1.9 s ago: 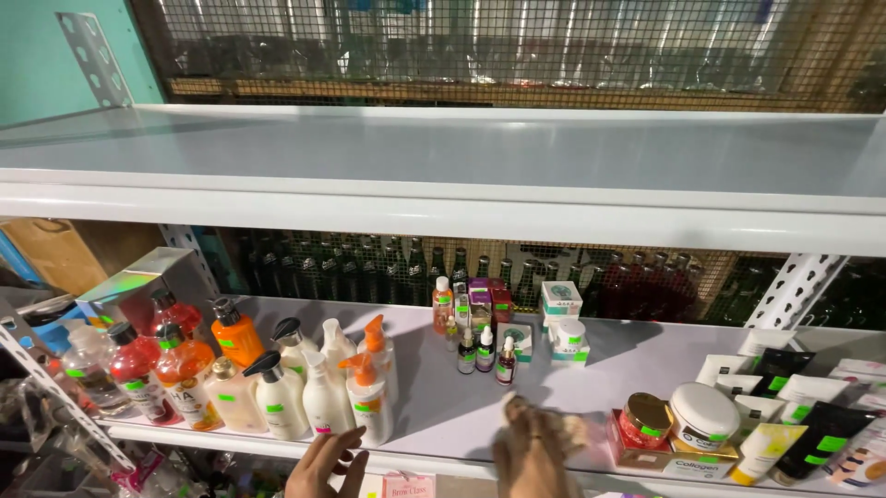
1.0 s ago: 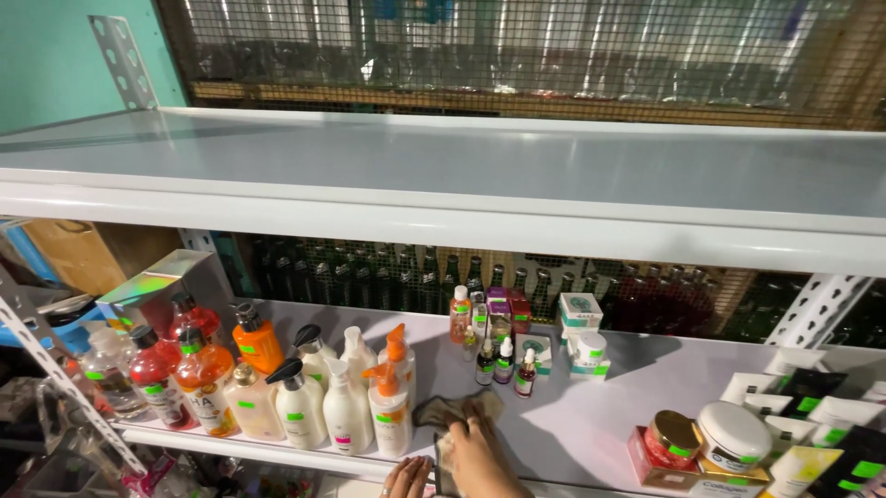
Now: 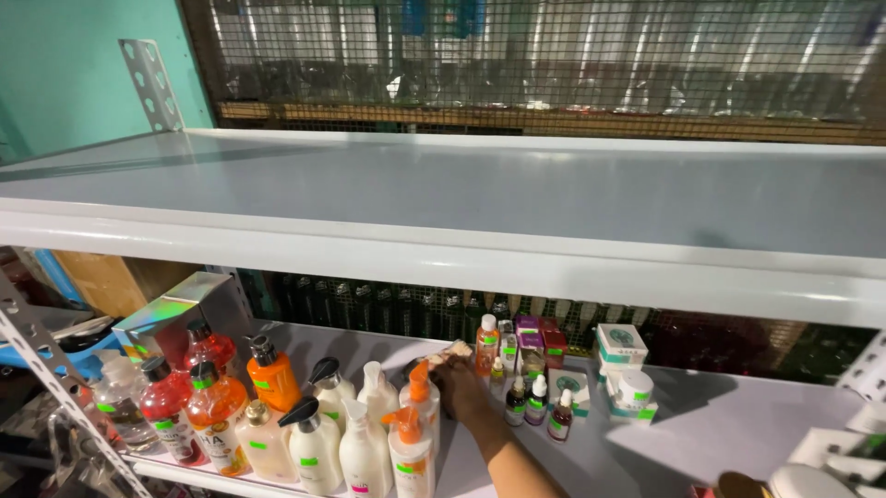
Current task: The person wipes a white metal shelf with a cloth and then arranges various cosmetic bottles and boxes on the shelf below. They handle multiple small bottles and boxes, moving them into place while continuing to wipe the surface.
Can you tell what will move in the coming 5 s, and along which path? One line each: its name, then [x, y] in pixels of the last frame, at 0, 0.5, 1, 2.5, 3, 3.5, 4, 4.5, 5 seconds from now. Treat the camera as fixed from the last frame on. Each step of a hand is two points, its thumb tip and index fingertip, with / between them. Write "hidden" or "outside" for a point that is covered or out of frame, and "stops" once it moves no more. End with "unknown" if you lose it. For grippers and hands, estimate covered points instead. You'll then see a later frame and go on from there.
beige and grey cloth: [447, 360] [465, 440] [581, 497] [464, 448] [506, 497] [629, 497] [593, 493] [508, 486] outside
dark green dropper bottle: [515, 404] [515, 404] [515, 404] [515, 404] [515, 404] [515, 404] [498, 416] outside outside
right hand: [431, 385]/[429, 365] [475, 465]/[459, 442] outside/[538, 469] [430, 487]/[457, 493] outside outside [605, 497]/[607, 477] [547, 473]/[529, 477] outside

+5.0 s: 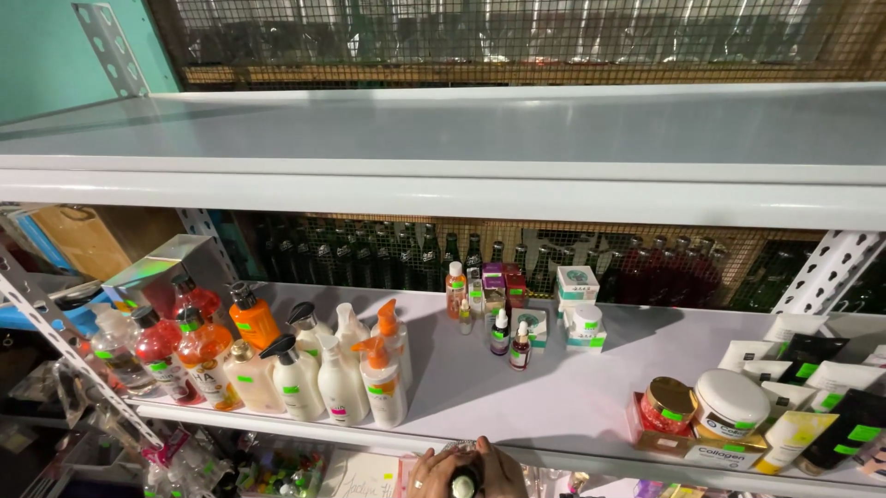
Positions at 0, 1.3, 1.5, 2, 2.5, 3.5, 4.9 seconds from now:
beige and grey cloth: [467, 463] [550, 386] [549, 385] [547, 386] [550, 394] [599, 381] [427, 454]
dark green dropper bottle: [464, 486] [421, 411] [421, 411] [446, 411] [484, 416] stops
small orange bottle with white cap: [455, 290] [455, 290] [455, 290] [455, 290] [455, 290] [501, 341] hidden
left hand: [482, 479]/[465, 454] [434, 424]/[407, 411] [436, 429]/[403, 415] [459, 429]/[430, 414] [473, 369]/[450, 353] [484, 303]/[495, 306] unknown
right hand: [483, 440]/[469, 450] [543, 405]/[550, 392] [542, 404]/[550, 393] [542, 404]/[549, 389] [545, 414]/[549, 389] [609, 385]/[606, 357] [446, 462]/[440, 447]

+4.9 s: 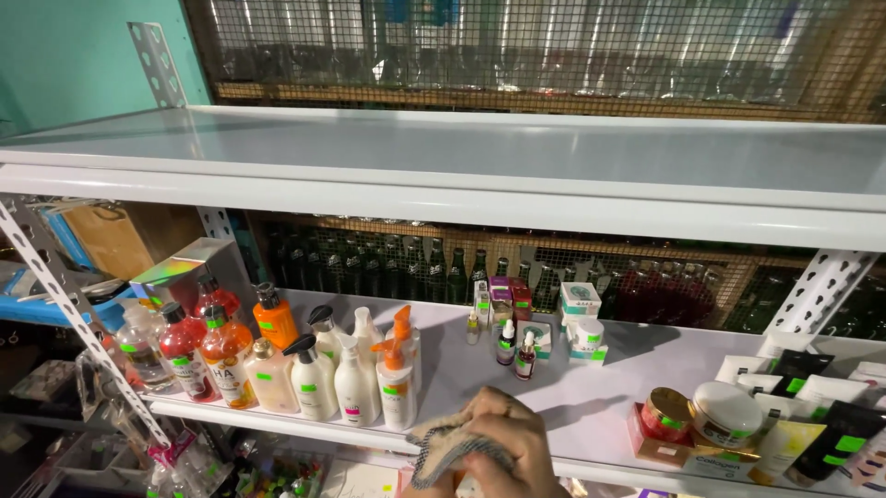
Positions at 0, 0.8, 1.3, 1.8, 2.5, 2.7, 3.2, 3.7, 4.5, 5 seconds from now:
beige and grey cloth: [457, 445] [542, 461] [565, 396] [565, 395] [564, 396] [564, 396] [566, 394] [486, 417] [561, 416] [561, 414]
dark green dropper bottle: [499, 422] [499, 422] [499, 422] [499, 422] [499, 422] [499, 422] [499, 422] [486, 422] [464, 423] [454, 417]
right hand: [476, 453]/[469, 440] [550, 448]/[544, 432] [549, 417]/[562, 401] [550, 419]/[563, 402] [550, 420]/[565, 404] [549, 420]/[564, 402] [552, 419]/[565, 401] [493, 416]/[493, 387] [562, 415]/[566, 389] [561, 416]/[567, 389]

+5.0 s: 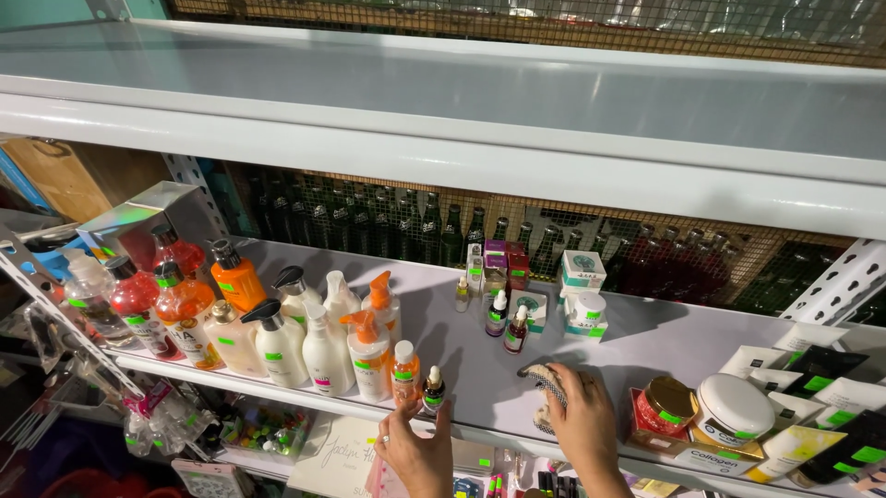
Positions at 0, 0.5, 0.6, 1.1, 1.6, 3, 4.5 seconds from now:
beige and grey cloth: [548, 391] [548, 392] [547, 392] [545, 394] [541, 392] [595, 381] [557, 386]
dark green dropper bottle: [433, 391] [470, 400] [487, 400] [501, 397] stops
tiny yellow dropper bottle: [462, 293] [462, 293] [462, 293] [462, 293] [453, 291] [487, 401] [426, 393]
left hand: [447, 407]/[413, 402] [480, 411]/[444, 398] [498, 411]/[462, 395] [502, 382]/[468, 355] [462, 297]/[453, 292] [511, 421]/[500, 395] [437, 406]/[414, 402]
right hand: [549, 394]/[557, 365] [549, 392]/[557, 363] [550, 393]/[557, 362] [551, 397]/[560, 365] [546, 395]/[553, 364] [611, 377]/[606, 368] [557, 395]/[568, 380]

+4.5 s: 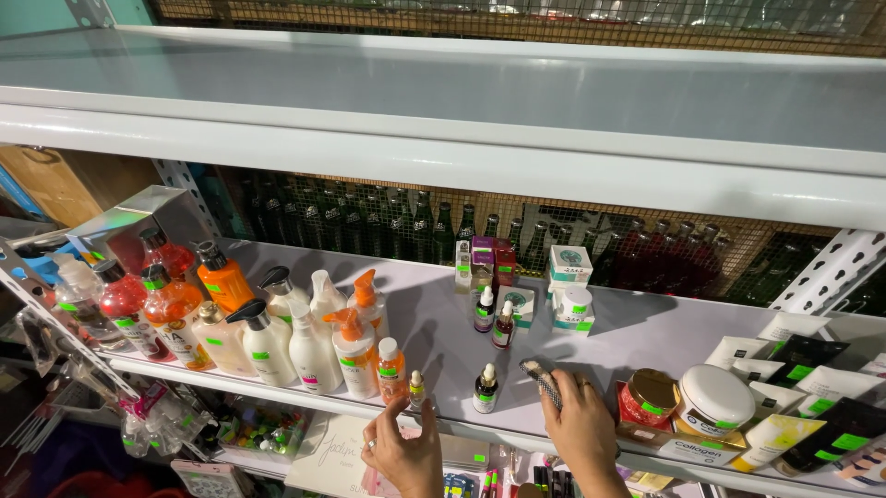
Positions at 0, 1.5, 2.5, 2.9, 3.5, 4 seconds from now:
beige and grey cloth: [545, 382] [537, 375] [529, 380] [534, 382] [532, 376] [454, 429]
left hand: [428, 404]/[404, 400] [453, 274]/[455, 259] [449, 294]/[452, 263] [441, 275]/[442, 252] [512, 399]/[494, 312] [484, 418]/[446, 347]
right hand: [545, 391]/[556, 376] [541, 392]/[544, 363] [532, 393]/[538, 370] [536, 391]/[539, 369] [537, 395]/[540, 367] [480, 439]/[489, 387]

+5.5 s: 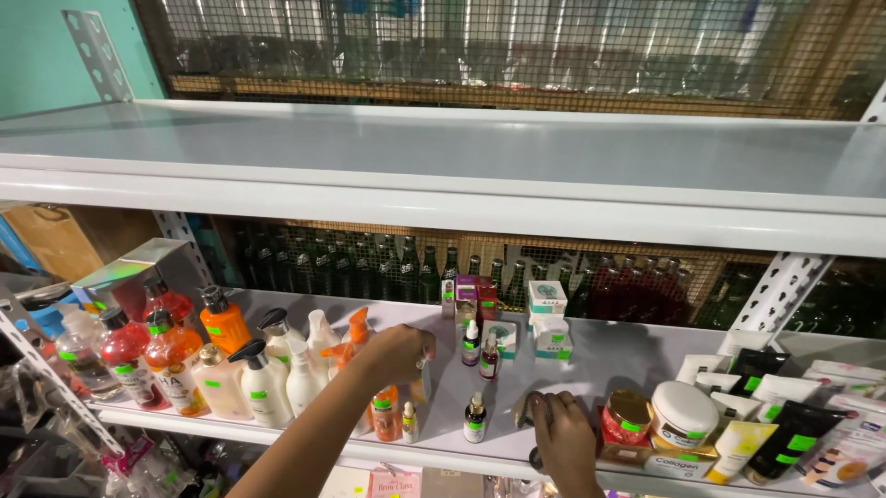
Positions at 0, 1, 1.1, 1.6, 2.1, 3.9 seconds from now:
slim pale green box: [421, 383] [409, 398] [408, 396] [409, 398] [410, 397] hidden
left hand: [410, 371]/[429, 354] [405, 388]/[421, 377] [404, 387]/[420, 377] [407, 388]/[425, 372] [411, 389]/[422, 375] [443, 292]/[441, 280]

